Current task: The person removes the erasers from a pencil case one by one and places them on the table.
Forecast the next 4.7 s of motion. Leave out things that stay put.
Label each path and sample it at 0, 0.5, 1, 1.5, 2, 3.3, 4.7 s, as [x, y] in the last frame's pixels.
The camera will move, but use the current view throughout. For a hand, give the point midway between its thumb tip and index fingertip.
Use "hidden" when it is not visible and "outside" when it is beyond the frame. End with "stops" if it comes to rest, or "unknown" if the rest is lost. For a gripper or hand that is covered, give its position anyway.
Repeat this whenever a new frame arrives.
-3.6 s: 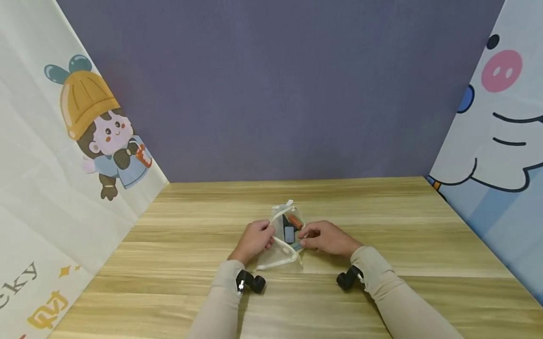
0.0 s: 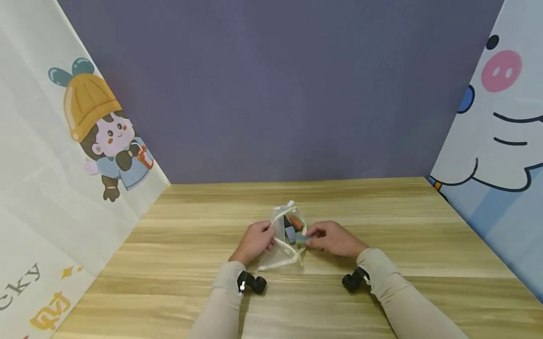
green eraser: [302, 239] [302, 237] [303, 236] [303, 233] [305, 232] [317, 225] [332, 223]
right hand: [309, 242] [309, 242] [309, 239] [311, 237] [312, 237] [324, 231] [340, 229]

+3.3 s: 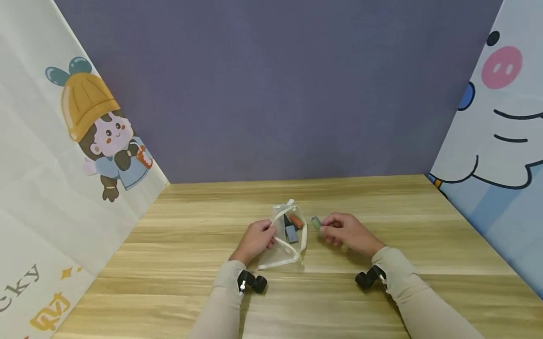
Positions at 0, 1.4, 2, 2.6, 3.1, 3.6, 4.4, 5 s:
green eraser: [317, 224] [332, 222] [341, 216] [345, 216] [351, 215] [355, 213] [367, 210] [377, 210]
right hand: [324, 230] [340, 227] [349, 224] [353, 222] [359, 222] [362, 219] [373, 214] [383, 214]

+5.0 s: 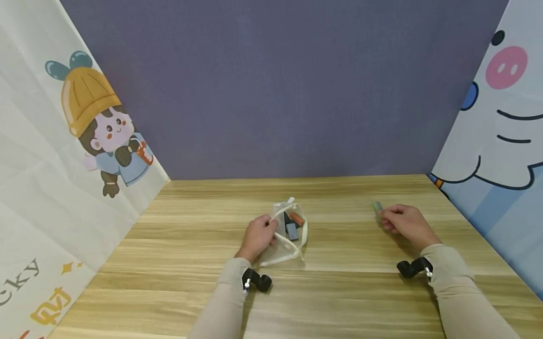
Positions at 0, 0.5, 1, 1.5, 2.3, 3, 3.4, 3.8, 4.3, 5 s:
green eraser: [378, 209] [383, 211] [385, 214] [388, 216] [387, 217] [386, 218] [387, 220] [387, 219] [387, 219] hidden
right hand: [385, 214] [390, 215] [393, 218] [395, 220] [398, 219] [395, 220] [396, 220] [396, 219] [396, 217] [381, 215]

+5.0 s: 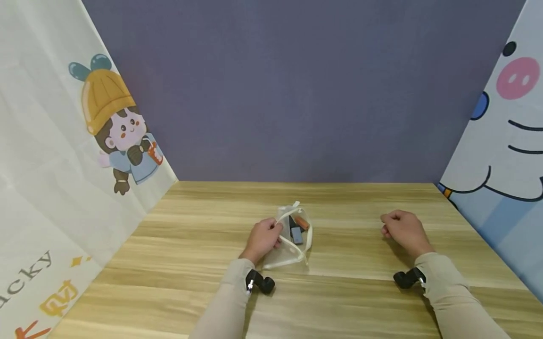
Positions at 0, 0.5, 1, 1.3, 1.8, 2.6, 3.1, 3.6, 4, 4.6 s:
right hand: [387, 222] [379, 221] [366, 220] [361, 220] [348, 219] [324, 222] [313, 224] [309, 224] [307, 226] [308, 228]

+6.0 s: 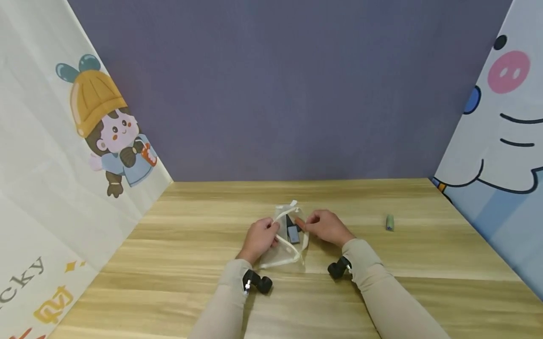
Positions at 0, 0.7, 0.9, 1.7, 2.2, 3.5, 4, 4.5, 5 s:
orange eraser: [300, 222] [300, 223] [300, 223] [302, 224] [302, 225] [305, 229] stops

